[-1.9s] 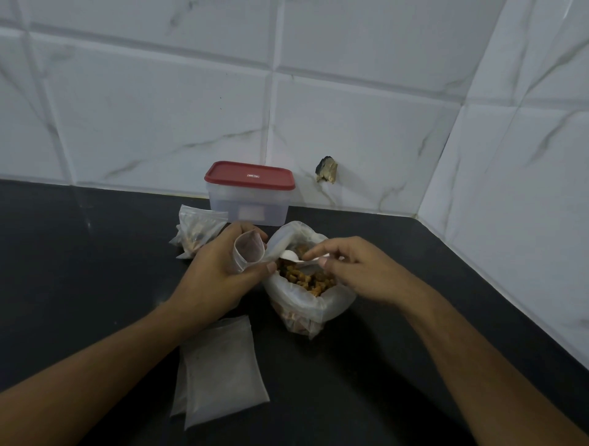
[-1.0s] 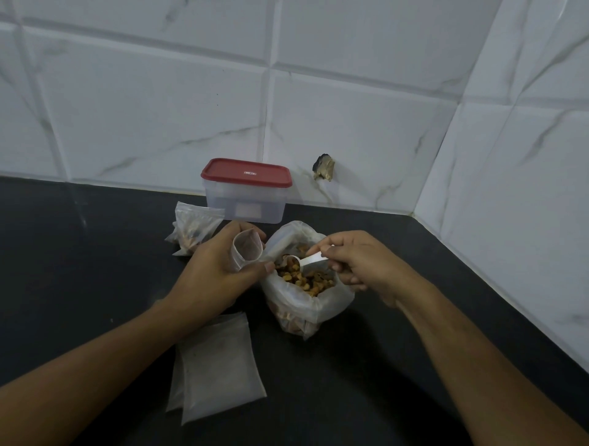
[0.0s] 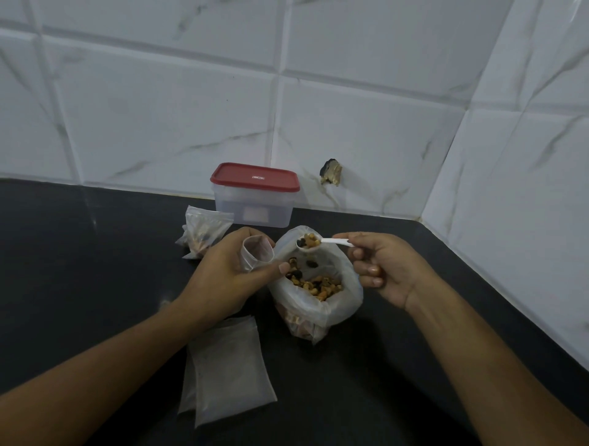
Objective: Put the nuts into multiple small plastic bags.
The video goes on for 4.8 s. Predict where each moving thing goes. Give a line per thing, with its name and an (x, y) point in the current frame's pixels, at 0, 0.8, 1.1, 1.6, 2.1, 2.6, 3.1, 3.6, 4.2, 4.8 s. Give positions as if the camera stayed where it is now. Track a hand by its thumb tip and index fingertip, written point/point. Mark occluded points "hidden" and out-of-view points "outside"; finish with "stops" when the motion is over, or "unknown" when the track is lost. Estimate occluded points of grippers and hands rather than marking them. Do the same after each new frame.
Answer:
white plastic measuring spoon: (326, 241) (270, 262) (278, 247) (326, 228) (319, 250) (322, 233) (323, 237) (321, 247) (308, 258) (301, 267)
right hand: (353, 242)/(334, 241) (288, 259)/(271, 255) (300, 244)/(285, 243) (344, 223)/(331, 225) (329, 247)/(316, 236) (334, 235)/(326, 226) (334, 238)/(326, 231) (329, 243)/(318, 240) (321, 251)/(308, 252) (315, 267)/(299, 264)

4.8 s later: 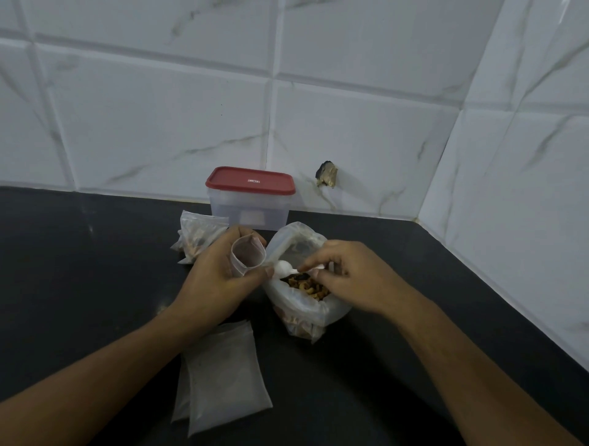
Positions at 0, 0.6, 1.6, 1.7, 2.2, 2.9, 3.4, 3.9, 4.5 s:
white plastic measuring spoon: (296, 270) (314, 263) (302, 274) (307, 274) (315, 269) (316, 264) (309, 229) (267, 265) (280, 246)
right hand: (310, 270)/(295, 268) (327, 252)/(315, 259) (321, 274)/(303, 272) (327, 271)/(308, 270) (324, 257)/(312, 265) (339, 254)/(325, 260) (336, 229)/(316, 230) (284, 262)/(268, 258) (305, 239)/(291, 242)

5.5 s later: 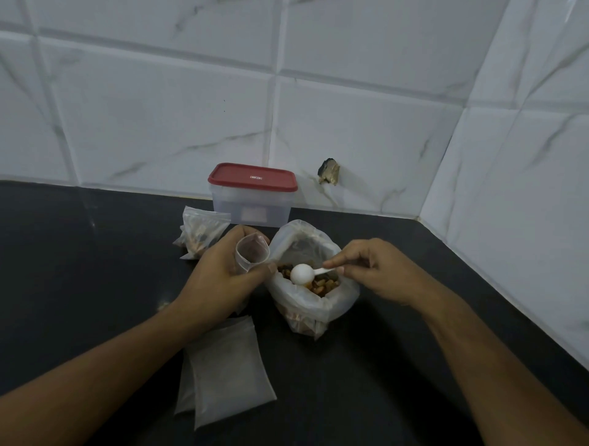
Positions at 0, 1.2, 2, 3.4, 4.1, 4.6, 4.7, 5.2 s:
white plastic measuring spoon: (317, 272) (321, 240) (272, 260) (327, 252) (315, 253) (309, 266) (311, 268) (308, 264)
left hand: (272, 265)/(268, 244) (278, 264)/(270, 240) (289, 262)/(276, 249) (282, 262)/(274, 242) (277, 265)/(272, 244) stops
right hand: (340, 269)/(323, 266) (344, 231)/(330, 242) (291, 258)/(275, 253) (333, 242)/(327, 247) (322, 248)/(313, 249) (321, 252)/(311, 261) (324, 252)/(313, 261) (326, 254)/(312, 261)

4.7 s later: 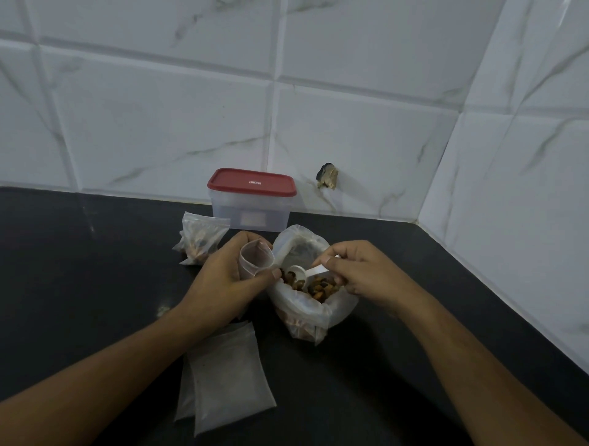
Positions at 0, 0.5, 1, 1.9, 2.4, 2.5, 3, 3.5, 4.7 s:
white plastic measuring spoon: (310, 272) (307, 268) (317, 247) (294, 236) (318, 272) (319, 273) (310, 278) stops
small clear zip bag: (255, 269) (255, 269) (256, 268) (257, 268) (250, 277) (248, 278) (250, 278) (225, 249) (214, 277)
left hand: (276, 270)/(270, 248) (277, 271)/(271, 248) (280, 268)/(273, 248) (281, 271)/(273, 248) (272, 265)/(274, 244) (254, 240)/(273, 241) (247, 249)/(256, 253) (193, 216)/(209, 222) (217, 251)/(221, 243)
right hand: (323, 256)/(312, 266) (325, 259)/(311, 266) (339, 244)/(324, 247) (324, 234)/(310, 235) (334, 266)/(321, 263) (335, 264)/(325, 261) (307, 237)/(306, 232) (242, 222)/(238, 227) (233, 262)/(230, 265)

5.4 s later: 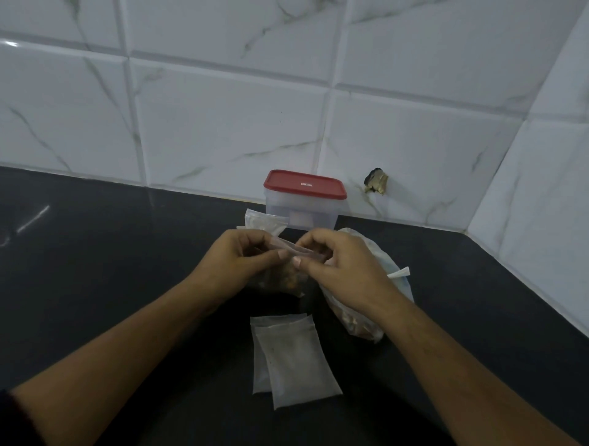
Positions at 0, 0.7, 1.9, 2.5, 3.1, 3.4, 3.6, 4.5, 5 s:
small clear zip bag: (285, 269) (290, 262) (286, 246) (295, 243) (289, 249) (289, 253) (288, 254) (295, 245) (310, 250)
left hand: (281, 251)/(285, 252) (281, 244)/(284, 242) (274, 227)/(280, 232) (272, 225)/(272, 226) (277, 227)/(280, 230) (284, 236)/(288, 231) (284, 237)/(287, 234) (277, 225)/(275, 229) (286, 227)/(288, 234)
right hand: (294, 257)/(295, 254) (296, 250)/(294, 250) (311, 232)/(309, 228) (318, 227)/(315, 225) (309, 230)/(306, 229) (308, 232)/(303, 231) (301, 236)/(300, 234) (311, 228)/(309, 230) (300, 226)/(304, 224)

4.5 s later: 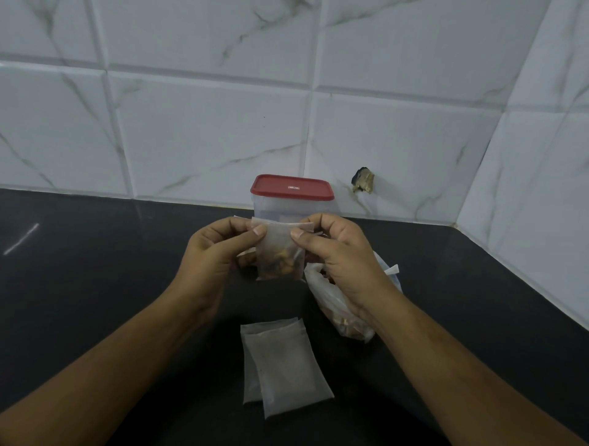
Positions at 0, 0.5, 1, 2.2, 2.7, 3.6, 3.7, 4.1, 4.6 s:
small clear zip bag: (281, 250) (296, 254) (285, 249) (271, 261) (277, 255) (281, 265) (279, 263) (278, 258) (250, 251)
left hand: (261, 231)/(259, 235) (270, 233)/(272, 240) (262, 227)/(262, 236) (272, 244)/(275, 240) (261, 239)/(268, 238) (268, 243)/(285, 244) (267, 244)/(280, 244) (271, 262)/(274, 243) (242, 253)/(241, 243)
right hand: (295, 232)/(294, 234) (284, 231)/(287, 229) (301, 233)/(306, 232) (288, 241)/(286, 238) (298, 238)/(299, 238) (289, 246)/(291, 242) (293, 245)/(294, 242) (302, 241)/(297, 235) (282, 316)/(280, 301)

